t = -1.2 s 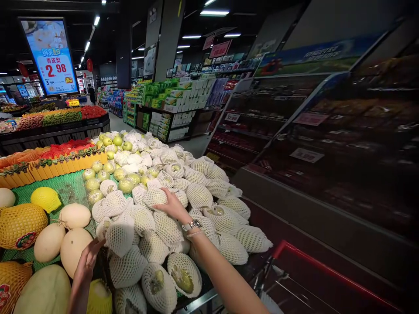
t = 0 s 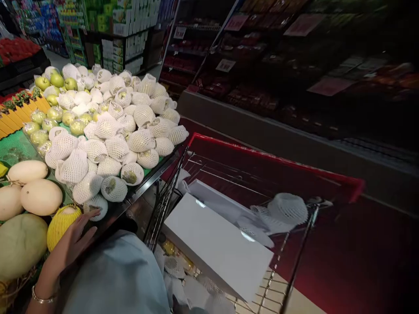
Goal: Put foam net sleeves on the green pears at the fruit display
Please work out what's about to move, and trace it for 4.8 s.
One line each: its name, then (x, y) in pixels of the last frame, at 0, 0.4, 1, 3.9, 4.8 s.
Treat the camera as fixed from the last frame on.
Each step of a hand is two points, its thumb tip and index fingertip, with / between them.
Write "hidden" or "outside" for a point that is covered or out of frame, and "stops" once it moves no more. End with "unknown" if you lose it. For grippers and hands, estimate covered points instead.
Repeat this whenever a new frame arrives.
left hand: (95, 225)/(100, 212) (97, 230)/(102, 217) (107, 229)/(102, 200) (59, 149)/(50, 148) (31, 138)/(58, 139)

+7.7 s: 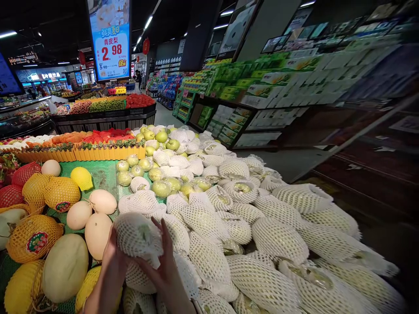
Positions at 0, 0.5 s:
white foam net sleeve: (138, 237) (147, 239)
plastic-wrapped green pear: (136, 235) (147, 238)
left hand: (116, 222)/(127, 220) (127, 239)/(133, 230)

